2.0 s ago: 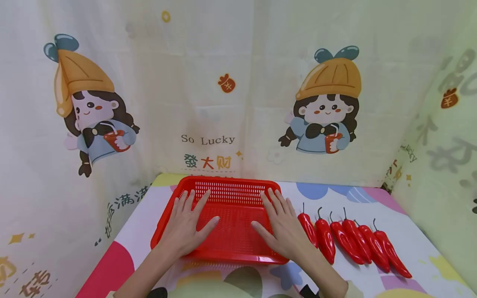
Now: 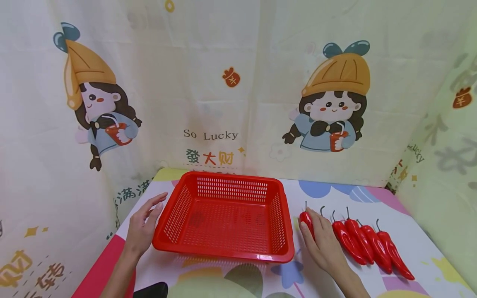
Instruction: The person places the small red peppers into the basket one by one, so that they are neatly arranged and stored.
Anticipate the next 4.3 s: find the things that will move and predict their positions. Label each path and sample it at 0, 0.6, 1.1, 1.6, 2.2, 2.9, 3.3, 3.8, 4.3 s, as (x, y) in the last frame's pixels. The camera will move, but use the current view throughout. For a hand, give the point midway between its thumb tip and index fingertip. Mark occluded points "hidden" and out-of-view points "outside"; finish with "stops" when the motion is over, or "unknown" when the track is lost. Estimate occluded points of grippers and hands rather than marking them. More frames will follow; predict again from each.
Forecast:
small red pepper: (306, 225) (306, 225) (304, 226) (303, 228) (303, 228) (302, 218) (300, 208) (287, 202) (273, 199)
left hand: (161, 201) (170, 198) (170, 199) (171, 195) (172, 195) (173, 199) stops
right hand: (305, 219) (303, 223) (302, 224) (304, 225) (304, 225) (304, 210) (302, 201) (288, 195) (273, 192)

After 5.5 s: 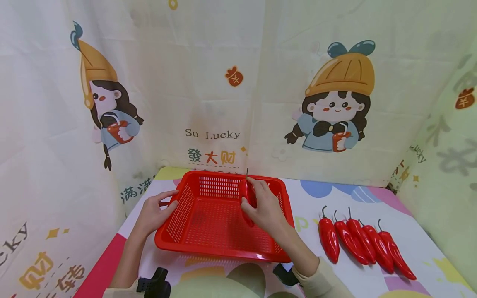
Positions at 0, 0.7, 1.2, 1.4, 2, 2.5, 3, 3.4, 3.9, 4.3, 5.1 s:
small red pepper: (247, 200) (231, 204) (225, 203) (224, 202) (219, 203) (213, 210) (192, 223) stops
right hand: (243, 192) (229, 193) (223, 191) (222, 190) (221, 195) (216, 202) (212, 206) (211, 207) (218, 203) (226, 201) (234, 213)

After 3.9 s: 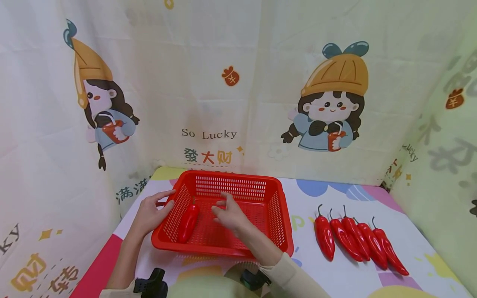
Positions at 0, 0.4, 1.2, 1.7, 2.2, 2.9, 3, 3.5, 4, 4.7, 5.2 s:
right hand: (215, 203) (223, 200) (231, 212) (246, 214) (263, 213) (287, 208) (291, 208) (308, 209) (314, 214) (321, 221) (325, 224)

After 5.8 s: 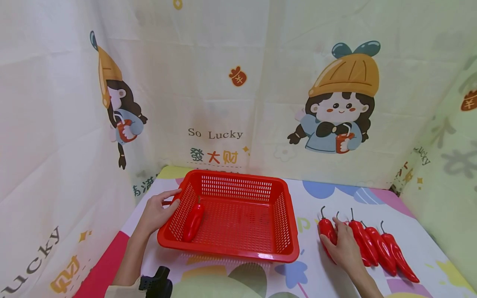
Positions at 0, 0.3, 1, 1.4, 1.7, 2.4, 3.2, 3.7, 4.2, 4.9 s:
small red pepper: (327, 236) (326, 236) (329, 235) (327, 231) (326, 228) (321, 220) (308, 211) (300, 207) (282, 207) (259, 208)
right hand: (330, 231) (329, 232) (331, 231) (330, 227) (329, 223) (324, 214) (311, 205) (301, 201) (283, 202) (262, 200)

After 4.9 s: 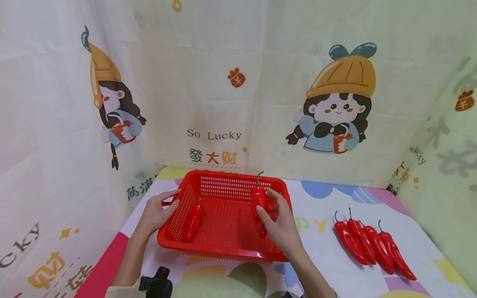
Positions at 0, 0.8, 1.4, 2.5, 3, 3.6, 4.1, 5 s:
small red pepper: (259, 209) (240, 209) (233, 211) (205, 224) stops
right hand: (261, 201) (243, 200) (235, 203) (225, 210) (223, 212) (229, 209) (242, 206) (271, 207)

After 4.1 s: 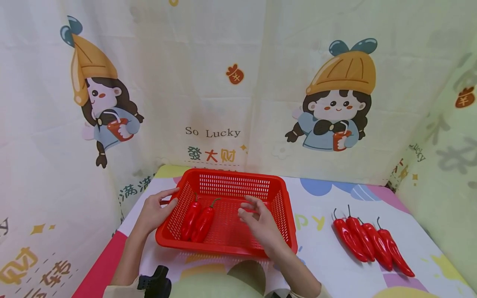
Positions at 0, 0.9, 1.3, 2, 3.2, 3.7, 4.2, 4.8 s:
small red pepper: (348, 239) (348, 239) (348, 239) (348, 239) (348, 239) (348, 239) (348, 239) (337, 230)
right hand: (241, 205) (270, 206) (285, 206) (296, 208) (312, 214) (323, 216) (334, 221) (341, 224)

